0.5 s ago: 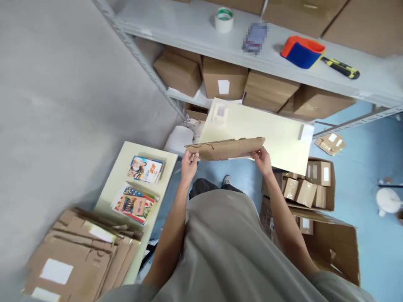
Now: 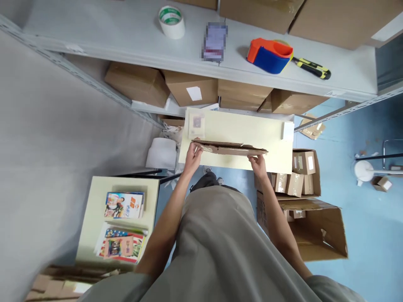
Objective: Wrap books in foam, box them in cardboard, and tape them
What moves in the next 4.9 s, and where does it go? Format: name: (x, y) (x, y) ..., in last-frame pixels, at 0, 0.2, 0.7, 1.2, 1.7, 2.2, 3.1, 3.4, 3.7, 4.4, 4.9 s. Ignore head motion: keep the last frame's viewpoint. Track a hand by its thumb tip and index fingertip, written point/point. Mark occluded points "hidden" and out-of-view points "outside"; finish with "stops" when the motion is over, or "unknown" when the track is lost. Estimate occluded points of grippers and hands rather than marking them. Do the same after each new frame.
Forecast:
small brown cardboard box: (229, 148) (232, 140) (231, 136) (239, 131) stops
left hand: (202, 147)/(201, 140) (208, 139)/(211, 133) (209, 130)/(212, 131) (221, 131)/(220, 133) (226, 131)/(221, 132) (223, 134)/(219, 133) (224, 139)/(220, 129) (225, 141)/(226, 132) (224, 133)/(225, 135) (221, 135)/(224, 127) (223, 129)/(223, 130)
right hand: (248, 155)/(250, 152) (243, 150)/(245, 145) (249, 142)/(245, 145) (260, 128)/(255, 134) (251, 133)/(252, 135) (251, 131)/(254, 135) (253, 144)/(251, 133) (252, 144)/(250, 134) (255, 136)/(251, 134) (256, 132)/(254, 130) (257, 130)/(254, 131)

